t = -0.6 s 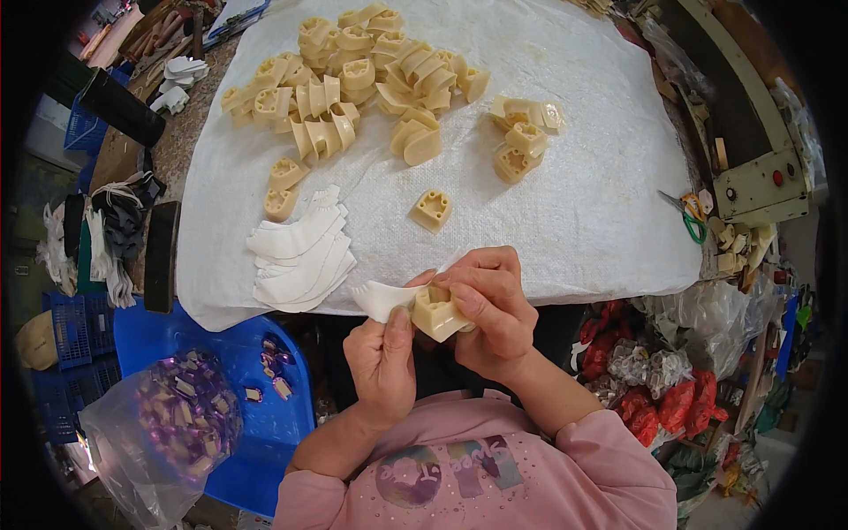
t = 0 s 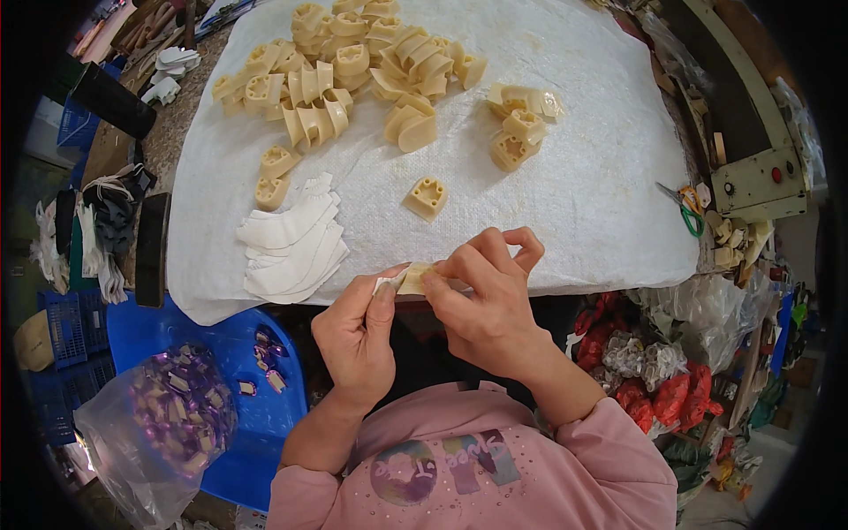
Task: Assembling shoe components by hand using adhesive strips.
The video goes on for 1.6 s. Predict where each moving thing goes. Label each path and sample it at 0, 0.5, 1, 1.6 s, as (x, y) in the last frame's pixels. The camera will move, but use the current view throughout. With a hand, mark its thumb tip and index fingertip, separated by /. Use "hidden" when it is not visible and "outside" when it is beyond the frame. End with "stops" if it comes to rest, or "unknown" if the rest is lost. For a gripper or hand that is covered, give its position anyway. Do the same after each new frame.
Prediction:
beige plastic shoe heel: (417, 278) (422, 275) (423, 304) (390, 281)
white heel wrap strip: (388, 282) (408, 278) (407, 265) (406, 248)
left hand: (387, 284)/(399, 269) (405, 302)/(411, 280) (437, 300)/(419, 301) (381, 300)/(383, 298)
right hand: (443, 300)/(433, 291) (440, 290)/(436, 280) (445, 318)/(435, 311) (436, 315)/(440, 288)

